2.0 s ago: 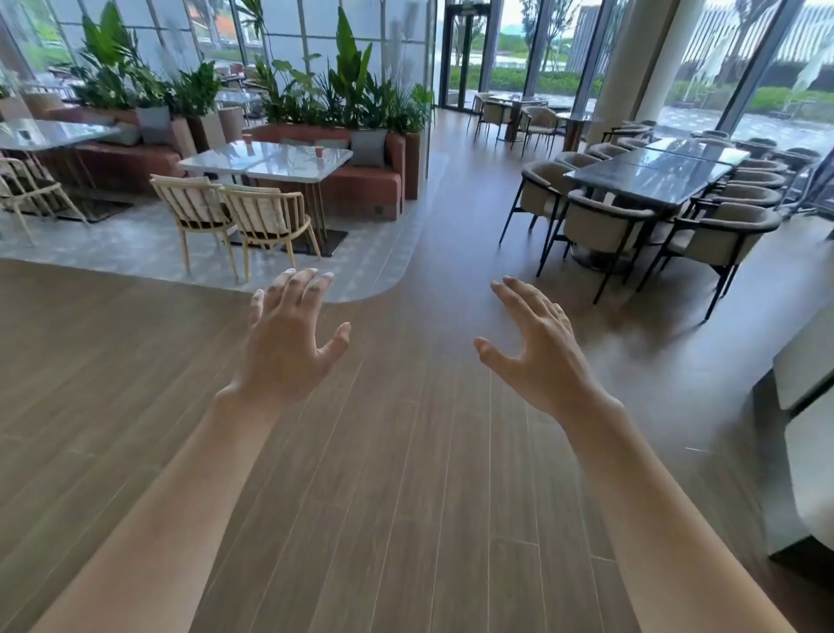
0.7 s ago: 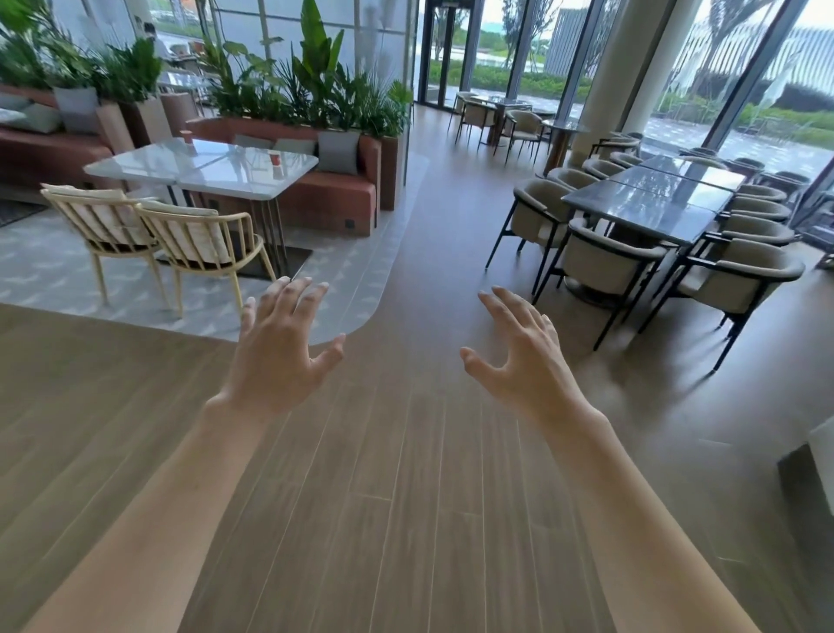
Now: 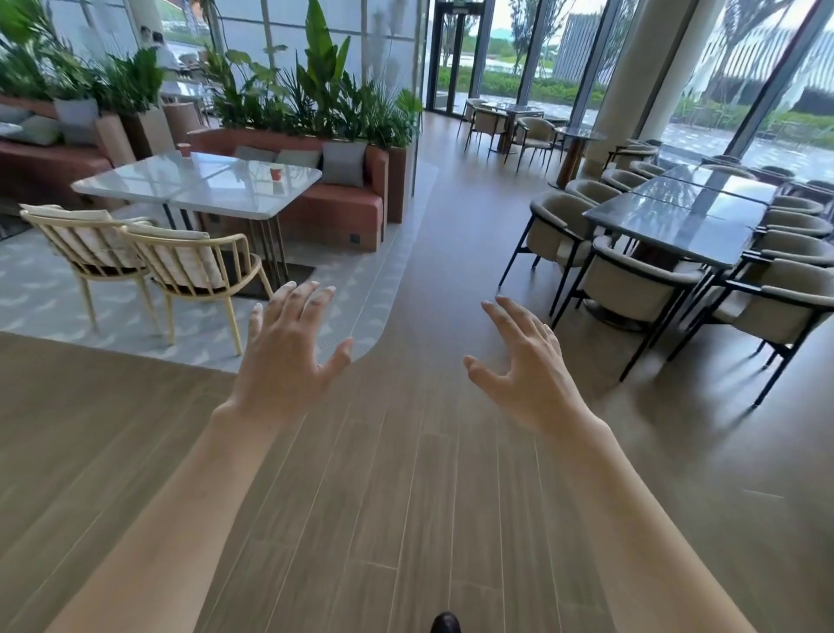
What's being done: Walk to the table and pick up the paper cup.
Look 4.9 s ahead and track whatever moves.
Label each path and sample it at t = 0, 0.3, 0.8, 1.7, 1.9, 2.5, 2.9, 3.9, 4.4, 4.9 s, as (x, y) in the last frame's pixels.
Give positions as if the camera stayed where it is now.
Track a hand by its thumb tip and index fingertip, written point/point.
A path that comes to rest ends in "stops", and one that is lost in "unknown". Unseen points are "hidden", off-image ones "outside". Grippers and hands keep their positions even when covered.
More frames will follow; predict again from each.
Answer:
left hand: (348, 338)/(327, 291) (407, 275)/(388, 240) (432, 227)/(416, 201) (381, 173)/(374, 161) (368, 167)/(360, 155) (370, 152)/(361, 142) (385, 139)/(373, 133) (351, 128)/(343, 124) (333, 125)/(324, 122) (347, 111)/(337, 106)
right hand: (466, 356)/(486, 299) (497, 288)/(512, 247) (499, 236)/(510, 203) (422, 179)/(430, 159) (408, 171)/(416, 151) (405, 154)/(409, 139) (417, 145)/(420, 132) (377, 131)/(378, 120) (356, 124)/(356, 115) (365, 112)/(363, 103)

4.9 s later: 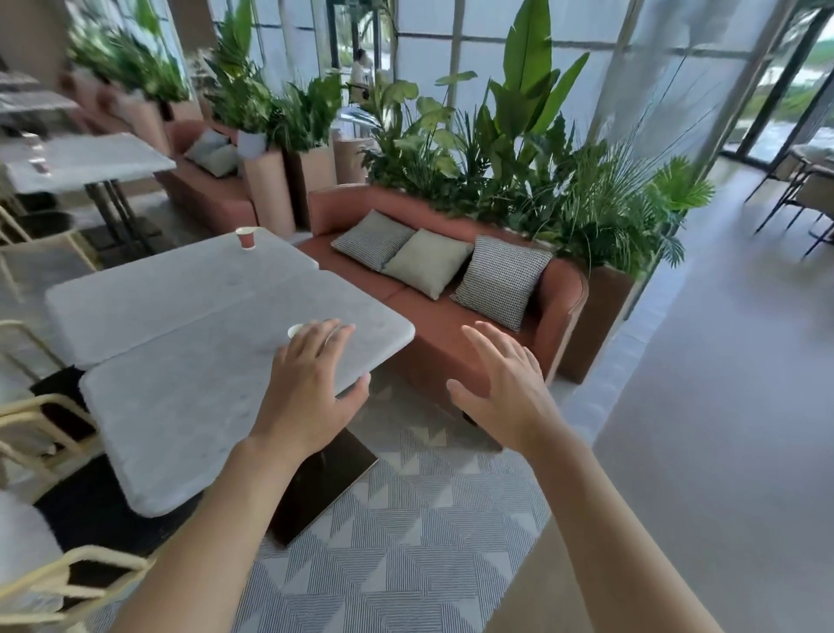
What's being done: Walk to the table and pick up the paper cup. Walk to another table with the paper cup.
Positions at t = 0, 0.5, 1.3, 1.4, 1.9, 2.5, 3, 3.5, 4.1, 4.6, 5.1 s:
red paper cup: (294, 332) (294, 332) (294, 332) (294, 332) (294, 332) (294, 332) (294, 332) (304, 334) (288, 308) (289, 242) (279, 248)
left hand: (365, 375)/(348, 332) (388, 345)/(368, 310) (324, 283)/(309, 273) (312, 278)/(297, 268) (287, 264)/(271, 260) (287, 252)/(266, 253) (295, 290)/(273, 286) (319, 333)/(294, 321) (294, 302)/(275, 296) (292, 229)/(276, 225) (288, 237)/(269, 229)
right hand: (450, 378)/(467, 323) (453, 339)/(457, 297) (364, 284)/(367, 256) (350, 278)/(353, 251) (322, 261)/(324, 240) (316, 248)/(309, 234) (304, 280)/(297, 269) (319, 317)/(309, 308) (315, 304)/(302, 289) (299, 249)/(294, 234) (292, 254)/(284, 243)

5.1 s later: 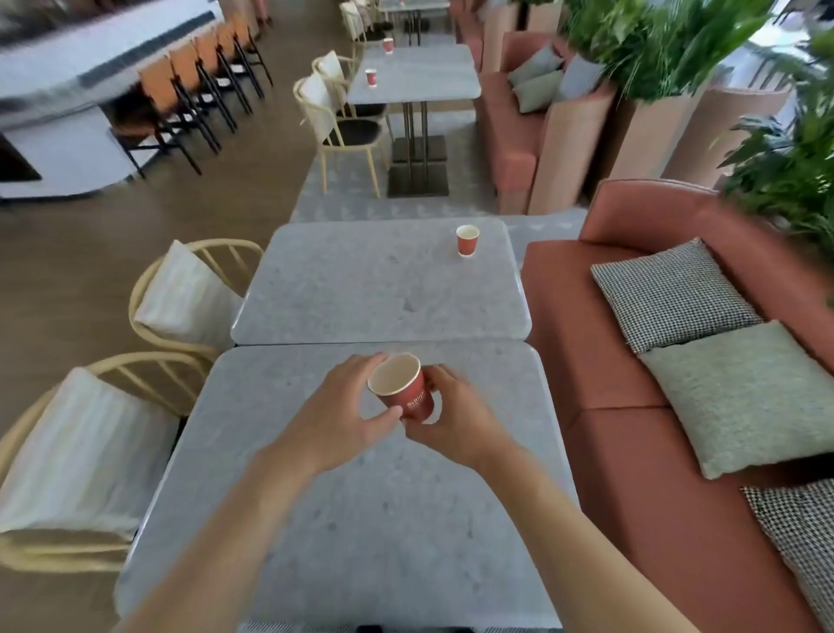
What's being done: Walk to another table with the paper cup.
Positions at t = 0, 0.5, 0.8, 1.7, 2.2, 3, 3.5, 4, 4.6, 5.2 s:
red paper cup: (401, 385) (274, 452) (133, 536) hidden hidden outside outside outside outside outside
left hand: (399, 406)/(391, 355) (265, 472)/(256, 426) (98, 576)/(96, 508) unknown
right hand: (405, 421)/(413, 382) (282, 495)/(284, 440) (135, 605)/(145, 528) unknown

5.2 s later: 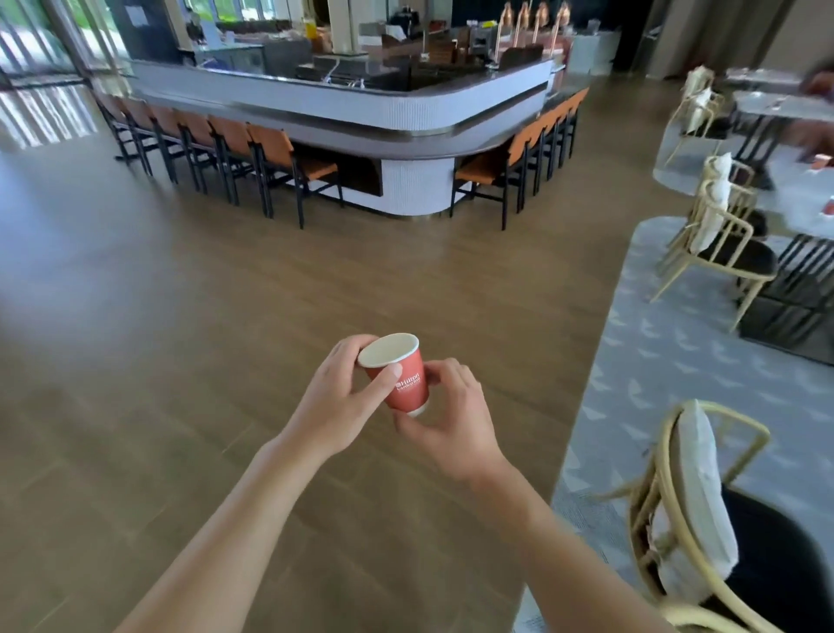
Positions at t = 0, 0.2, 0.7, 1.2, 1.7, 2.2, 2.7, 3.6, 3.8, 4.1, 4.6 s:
red paper cup: (396, 372) (472, 333) (579, 294) (560, 228) (582, 217) (661, 191) (751, 180) outside outside outside outside
left hand: (394, 365)/(389, 348) (471, 326)/(461, 316) (577, 279)/(571, 282) (560, 214)/(557, 220) (581, 201)/(581, 209) (664, 179)/(661, 184) (758, 167)/(752, 171) outside outside outside outside
right hand: (396, 414)/(414, 377) (467, 368)/(487, 340) (567, 319)/(591, 304) (550, 243)/(569, 238) (571, 234)/(593, 227) (647, 210)/(669, 202) (734, 197)/(758, 191) outside outside outside outside

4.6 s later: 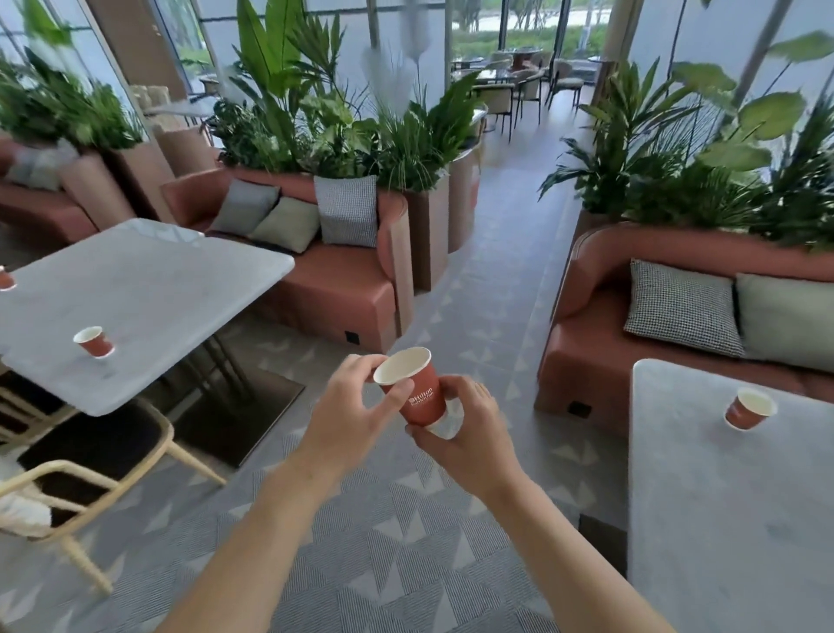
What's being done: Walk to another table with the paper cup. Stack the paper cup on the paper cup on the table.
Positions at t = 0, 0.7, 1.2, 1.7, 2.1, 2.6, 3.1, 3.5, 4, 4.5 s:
red paper cup: (412, 385) (579, 309) (636, 289) (659, 257) (721, 287) (802, 309) (768, 339) (744, 343) (720, 366) (718, 370)
left hand: (410, 379)/(397, 363) (587, 301)/(576, 289) (641, 276)/(635, 272) (664, 242)/(667, 242) (724, 277)/(735, 271) (800, 313)/(815, 294) (765, 346)/(778, 330) (742, 351)/(754, 342) (712, 367)/(734, 364) (707, 372)/(732, 369)
right hand: (410, 428)/(433, 389) (566, 342)/(590, 318) (622, 315)/(650, 298) (643, 277)/(675, 267) (698, 305)/(736, 297) (802, 365)/outside (806, 393)/outside (757, 371)/(803, 384) (731, 380)/(791, 404) (733, 400)/(779, 421)

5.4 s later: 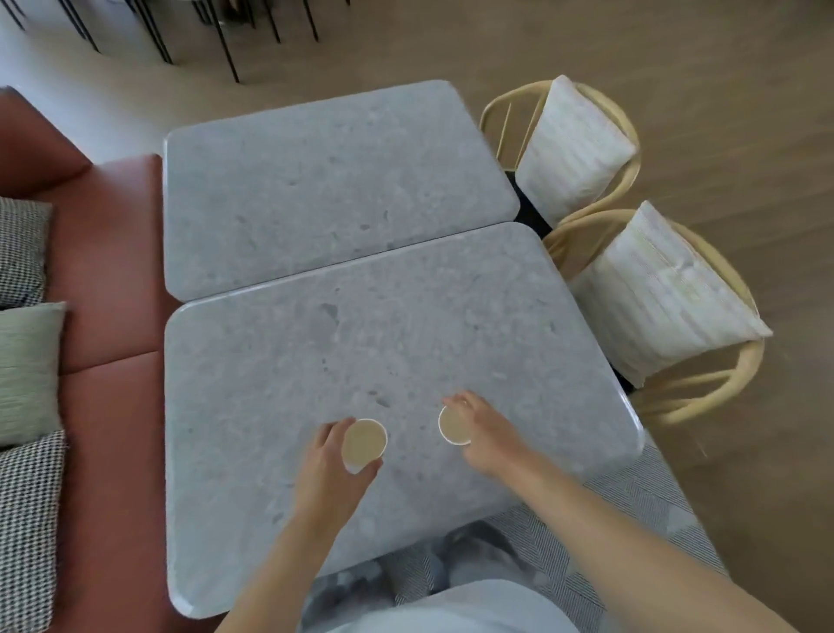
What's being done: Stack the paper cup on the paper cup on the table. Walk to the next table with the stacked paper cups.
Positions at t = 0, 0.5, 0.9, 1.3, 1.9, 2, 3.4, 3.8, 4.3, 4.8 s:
red paper cup: (364, 444) (413, 414) (445, 402) (462, 413) (439, 424) (437, 427) (392, 445) (303, 560) outside hidden
red paper cup: (455, 424) (464, 430) (464, 430) (464, 430) (455, 435) (455, 436) (410, 443) (329, 542) outside hidden
left hand: (381, 462)/(354, 424) (430, 426)/(406, 392) (449, 406)/(429, 376) (468, 416)/(449, 391) (449, 431)/(429, 408) (448, 436)/(428, 412) (411, 457)/(377, 436) (323, 568)/(279, 557) outside unknown
right hand: (472, 443)/(445, 400) (501, 443)/(475, 387) (496, 441)/(483, 396) (488, 448)/(477, 403) (463, 446)/(451, 422) (462, 446)/(450, 423) (415, 465)/(404, 433) (346, 563)/(329, 528) outside unknown

